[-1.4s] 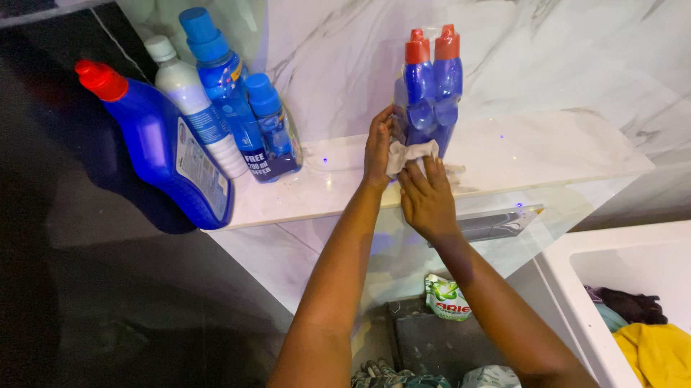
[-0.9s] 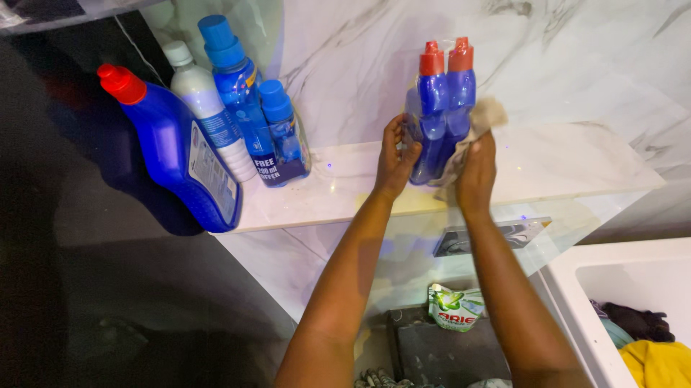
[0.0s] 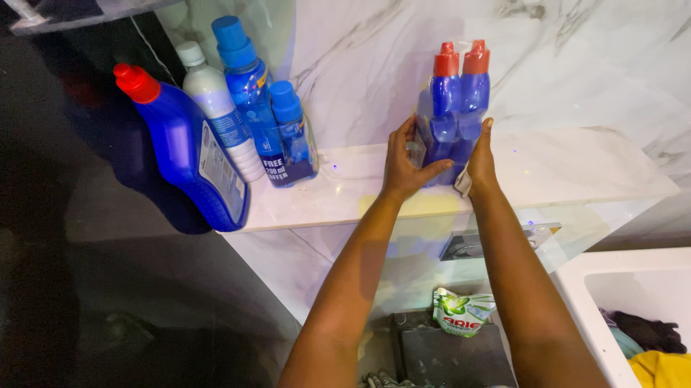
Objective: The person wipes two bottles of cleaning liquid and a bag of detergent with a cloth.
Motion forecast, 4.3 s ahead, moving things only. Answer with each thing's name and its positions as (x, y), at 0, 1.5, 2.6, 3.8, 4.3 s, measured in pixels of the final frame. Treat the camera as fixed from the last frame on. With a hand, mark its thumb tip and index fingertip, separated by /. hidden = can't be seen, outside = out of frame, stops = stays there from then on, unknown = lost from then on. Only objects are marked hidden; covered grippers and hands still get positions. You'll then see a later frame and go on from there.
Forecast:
shrink-wrapped twin pack of blue bottles with red caps: (453, 114) (443, 123) (444, 120) stops
beige cloth: (464, 180) (494, 33) (450, 194) (437, 200) (478, 129)
left hand: (450, 166)/(411, 117) (435, 147)/(409, 107) (437, 145)/(405, 112) (433, 150)/(402, 117) (433, 149)/(404, 117)
right hand: (492, 122)/(463, 119) (510, 56)/(483, 39) (494, 138)/(465, 137) (482, 149)/(447, 155) (448, 155)/(478, 120)

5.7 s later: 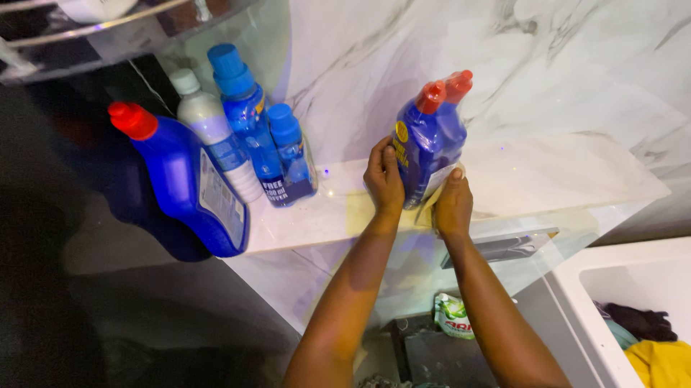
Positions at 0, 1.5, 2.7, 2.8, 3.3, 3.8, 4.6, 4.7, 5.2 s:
shrink-wrapped twin pack of blue bottles with red caps: (430, 140) (430, 133) (428, 136) (429, 139) (425, 137) (428, 122) (416, 131) (416, 131) (436, 91)
beige cloth: (434, 200) (466, 139) (451, 179) (457, 171) (452, 183) (467, 141) (438, 63) (441, 63) (407, 129)
left hand: (390, 148)/(390, 137) (435, 166)/(385, 123) (418, 164)/(383, 130) (392, 159)/(383, 138) (398, 159)/(381, 142) (426, 166)/(393, 141) (441, 174)/(389, 133) (444, 177)/(390, 132) (434, 173)/(395, 138)
right hand: (461, 170)/(442, 174) (508, 92)/(441, 99) (449, 181)/(450, 158) (415, 187)/(451, 156) (430, 183)/(441, 180) (445, 182)/(460, 134) (441, 82)/(438, 74) (444, 92)/(439, 78) (399, 161)/(395, 146)

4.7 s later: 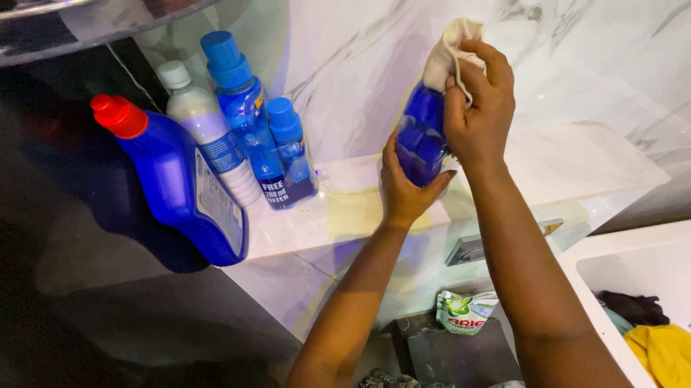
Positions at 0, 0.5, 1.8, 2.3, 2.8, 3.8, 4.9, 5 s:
shrink-wrapped twin pack of blue bottles with red caps: (422, 127) (441, 86) (436, 121) (438, 125) stops
beige cloth: (451, 56) (415, 125) (481, 114) (467, 153) (479, 136) (480, 128) (480, 120) (473, 128)
left hand: (451, 173)/(395, 129) (440, 169)/(399, 135) (422, 164)/(395, 133) stops
right hand: (455, 86)/(449, 71) (408, 158)/(403, 143) (485, 132)/(481, 107) (478, 160)/(460, 143) (473, 153)/(477, 124) (483, 136)/(479, 113) (510, 112)/(487, 100) (499, 121)/(479, 110)

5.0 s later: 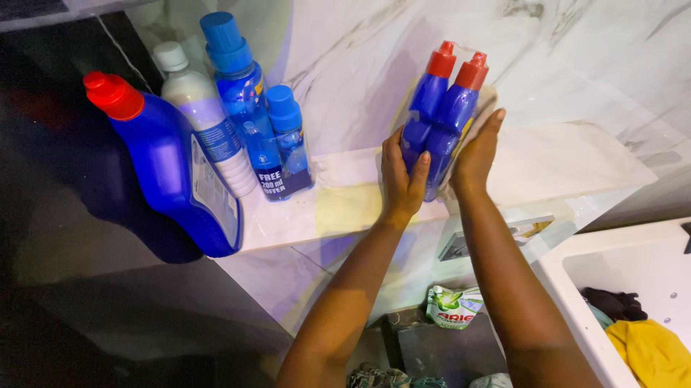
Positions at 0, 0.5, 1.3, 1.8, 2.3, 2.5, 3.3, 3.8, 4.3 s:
shrink-wrapped twin pack of blue bottles with red caps: (443, 116) (441, 116) (426, 128) (423, 129) (424, 124) (423, 116) (427, 128) (430, 117) (430, 122)
beige cloth: (475, 121) (456, 167) (454, 153) (453, 145) (445, 158) (459, 167) (400, 70) (370, 157) (367, 166)
left hand: (427, 153)/(404, 126) (455, 165)/(388, 133) (387, 150)/(387, 134) (385, 151)/(387, 137) (396, 150)/(368, 131) (445, 176)/(434, 153) (388, 68)/(370, 48) (421, 132)/(391, 101) (414, 139)/(386, 108)
right hand: (503, 113)/(482, 102) (487, 143)/(458, 134) (475, 145)/(444, 133) (472, 143)/(438, 133) (465, 154)/(437, 143) (466, 169)/(442, 150) (463, 147)/(445, 114) stops

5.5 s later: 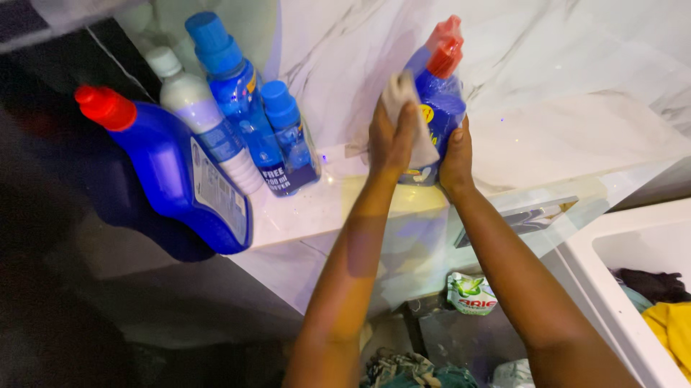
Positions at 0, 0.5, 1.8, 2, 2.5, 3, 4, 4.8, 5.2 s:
shrink-wrapped twin pack of blue bottles with red caps: (437, 106) (433, 105) (444, 110) (437, 109) (430, 111) (452, 106) (440, 150) (428, 103) (437, 116)
beige cloth: (410, 121) (411, 149) (421, 111) (416, 129) (396, 166) (428, 118) (452, 73) (400, 141) (384, 169)
left hand: (413, 104)/(393, 80) (389, 113)/(387, 105) (394, 73)/(399, 57) (389, 96)/(396, 81) (381, 137)/(397, 128) (402, 86)/(402, 63) (449, 36)/outside (450, 151)/(377, 120) (418, 186)/(384, 165)
right hand: (462, 133)/(449, 99) (469, 133)/(443, 111) (439, 160)/(460, 97) (439, 162)/(459, 98) (438, 159)/(457, 98) (448, 164)/(466, 99) (441, 162)/(459, 102) (454, 134)/(453, 106) (460, 139)/(467, 112)

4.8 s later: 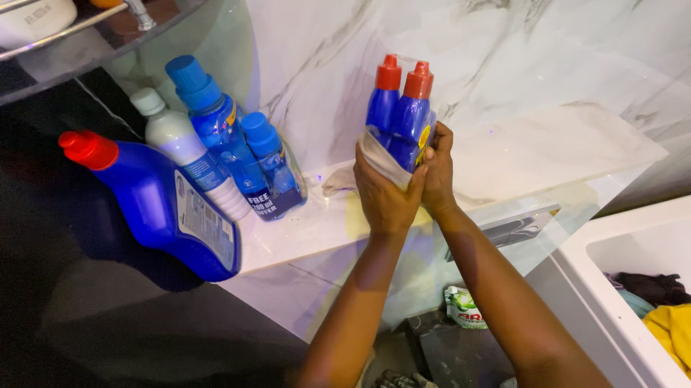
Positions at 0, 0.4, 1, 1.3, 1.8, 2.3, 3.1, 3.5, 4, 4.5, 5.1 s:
shrink-wrapped twin pack of blue bottles with red caps: (401, 124) (411, 135) (405, 127) (406, 135) (395, 125) (396, 127) (393, 122) (391, 130) stops
beige cloth: (380, 160) (368, 186) (490, 125) (461, 93) (441, 124) (439, 155) (394, 175) (429, 161) (426, 122) (428, 191) (440, 175)
left hand: (428, 167)/(356, 141) (402, 201)/(369, 182) (441, 173)/(356, 138) (414, 172)/(367, 120) (385, 156)/(364, 128) (378, 156)/(364, 123) (364, 161)/(360, 125) (378, 161)/(358, 126) (379, 159)/(355, 127) (373, 160)/(349, 123) (380, 158)/(358, 130)
right hand: (430, 150)/(429, 122) (437, 154)/(443, 128) (503, 121)/(530, 107) (472, 96)/(478, 72) (435, 141)/(432, 116) (439, 170)/(446, 148) (398, 195)/(390, 187) (425, 162)/(427, 142) (433, 95)/(408, 91) (418, 127)/(400, 135) (446, 156)/(441, 148)

